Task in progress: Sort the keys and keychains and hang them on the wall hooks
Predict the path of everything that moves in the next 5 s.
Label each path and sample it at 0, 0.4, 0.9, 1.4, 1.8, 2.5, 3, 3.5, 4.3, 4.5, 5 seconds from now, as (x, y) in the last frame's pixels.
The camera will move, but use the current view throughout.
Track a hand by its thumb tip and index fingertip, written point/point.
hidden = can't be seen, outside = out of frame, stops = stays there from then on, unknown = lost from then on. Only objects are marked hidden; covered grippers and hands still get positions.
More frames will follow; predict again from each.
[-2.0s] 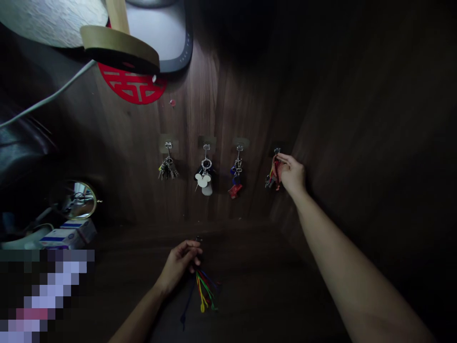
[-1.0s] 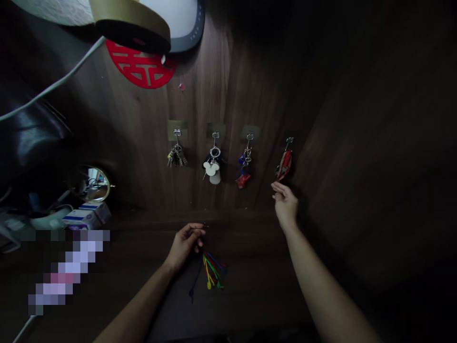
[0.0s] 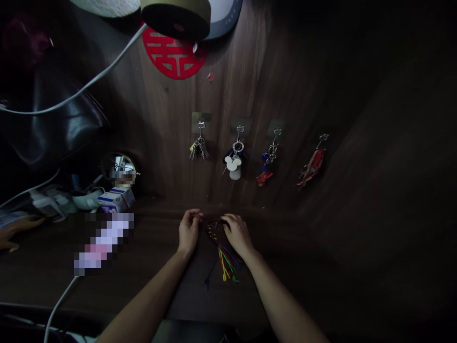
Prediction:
multicolored braided tassel keychain: (221, 251) (220, 250) (220, 252) (219, 251) (220, 250) (220, 251) (233, 250) (242, 244) (286, 247) (307, 234) (330, 178)
left hand: (199, 215)/(199, 212) (202, 216)/(202, 213) (222, 230)/(222, 221) (218, 224)/(220, 224) (217, 220)/(222, 218) (215, 223)/(219, 214) (217, 224)/(216, 216) (217, 225)/(216, 218) (215, 218)/(213, 221) (218, 219)/(215, 221) (220, 219)/(217, 221)
right hand: (226, 225)/(219, 219) (226, 222)/(224, 224) (228, 216)/(228, 218) (227, 216)/(226, 213) (228, 215)/(226, 211) (218, 226)/(216, 212) (228, 217)/(227, 211) (232, 220)/(232, 208) (264, 215)/(262, 215) (287, 199)/(285, 199) (314, 149)/(316, 146)

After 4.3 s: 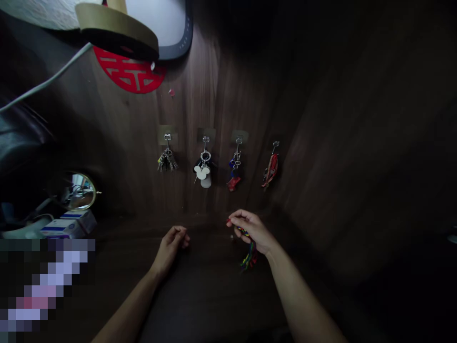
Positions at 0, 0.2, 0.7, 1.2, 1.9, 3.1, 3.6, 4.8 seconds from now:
multicolored braided tassel keychain: (251, 247) (267, 231) (280, 179) (290, 172) (278, 174) (272, 179) (272, 179) hidden
left hand: (187, 230)/(186, 233) (190, 231)/(188, 232) (191, 230)/(190, 233) (192, 228)/(190, 232) (192, 230)/(190, 233) (193, 237)/(193, 240) (192, 253)/(197, 256) (40, 264)/(71, 212)
right hand: (232, 219)/(231, 220) (250, 201)/(249, 201) (268, 155)/(269, 153) (277, 152)/(277, 151) (271, 178)/(274, 177) (233, 229)/(230, 228) (217, 244)/(214, 245) (184, 219)/(190, 197)

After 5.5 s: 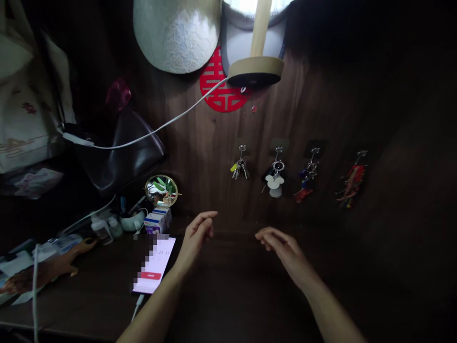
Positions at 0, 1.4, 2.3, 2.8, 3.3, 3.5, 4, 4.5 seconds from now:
white Mickey keychain with gray fob: (275, 182) (275, 182) (275, 182) (275, 182) (290, 183) (292, 183) (280, 230) (301, 241)
bunch of silver keys: (245, 171) (249, 170) (230, 230) (218, 266) stops
left hand: (212, 219)/(216, 212) (249, 166)/(243, 159) (205, 245)/(203, 231) (270, 198)/(255, 183) (300, 169)/(295, 173) (293, 171)/(291, 174) (273, 214)/(272, 219) (263, 216)/(262, 206)
right hand: (265, 233)/(259, 234) (265, 156)/(248, 150) (305, 162)/(293, 153) (296, 179)/(285, 166) (307, 171)/(290, 166) (305, 160)/(287, 152) (331, 162)/(316, 149) (333, 176)/(323, 166)

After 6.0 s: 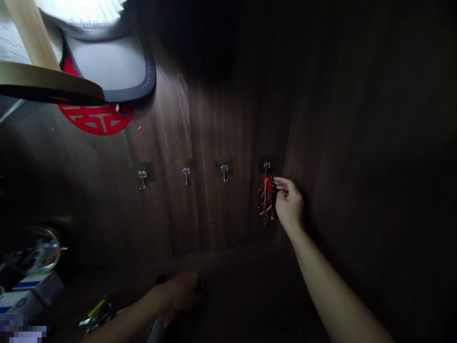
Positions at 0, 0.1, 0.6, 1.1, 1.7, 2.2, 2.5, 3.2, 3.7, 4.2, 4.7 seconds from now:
multicolored braided tassel keychain: (273, 202) (273, 202) (276, 208) (256, 236) (219, 289) outside outside stops
red strap keychain: (266, 195) (266, 195) (267, 192) (248, 222) (215, 273) (162, 310) (129, 335) stops
right hand: (279, 192)/(272, 178) (280, 195)/(276, 180) (276, 197)/(269, 187) (283, 184)/(268, 169) (267, 219)/(255, 204) (201, 282)/(187, 273) (167, 322)/(154, 312) (175, 293)/(179, 289) (190, 262)/(167, 309) (187, 262)/(170, 299) (142, 304)/(135, 306)

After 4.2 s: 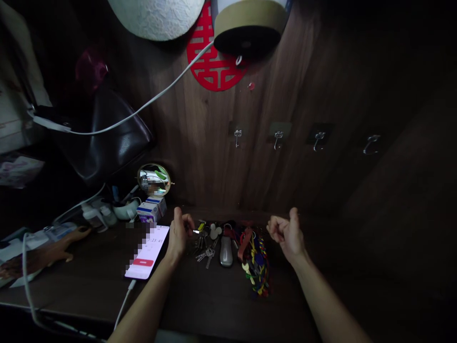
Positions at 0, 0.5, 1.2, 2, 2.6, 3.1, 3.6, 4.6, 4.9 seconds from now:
keys with yellow tag: (202, 228) (206, 226) (211, 224) (244, 231) (278, 158) (273, 162) (275, 159) stops
left hand: (180, 209)/(193, 229) (200, 222)/(203, 220) (201, 220)/(203, 223) (227, 232)/(230, 233) (225, 234)/(230, 235) (225, 233)/(230, 236) (226, 234)/(229, 236) (194, 217)/(196, 215) (207, 229)/(209, 226)
right hand: (292, 209)/(273, 231) (240, 231)/(234, 231) (243, 232)/(237, 232) (250, 221)/(248, 226) (283, 147)/(282, 152) (278, 154)/(276, 157) (265, 195)/(262, 195) (244, 228)/(240, 230) (245, 229)/(241, 230)

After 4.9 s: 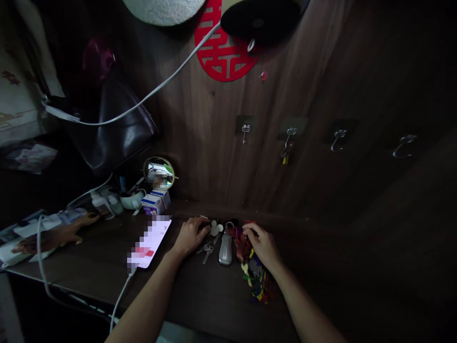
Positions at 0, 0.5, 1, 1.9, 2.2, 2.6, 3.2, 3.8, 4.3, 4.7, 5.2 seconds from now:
small ring of metal keys: (202, 232) (203, 226) (220, 230) (229, 230) (228, 231) (227, 230) (229, 229) (230, 230) (227, 231) (230, 229) (258, 213)
left hand: (208, 226)/(210, 223) (206, 218)/(206, 220) (219, 224)/(218, 227) (224, 226)/(227, 220) (226, 230)/(226, 222) (224, 226)/(224, 224) (225, 229)/(227, 225) (226, 229)/(228, 225) (226, 229)/(230, 222) (227, 230)/(229, 224) (221, 223)/(221, 222)
right hand: (247, 230)/(242, 230) (250, 226)/(244, 225) (227, 238)/(222, 231) (234, 224)/(233, 222) (232, 227)/(230, 224) (230, 229)/(229, 225) (236, 225)/(233, 224) (242, 224)/(238, 222) (234, 232)/(229, 226) (238, 228)/(234, 228) (262, 208)/(261, 209)

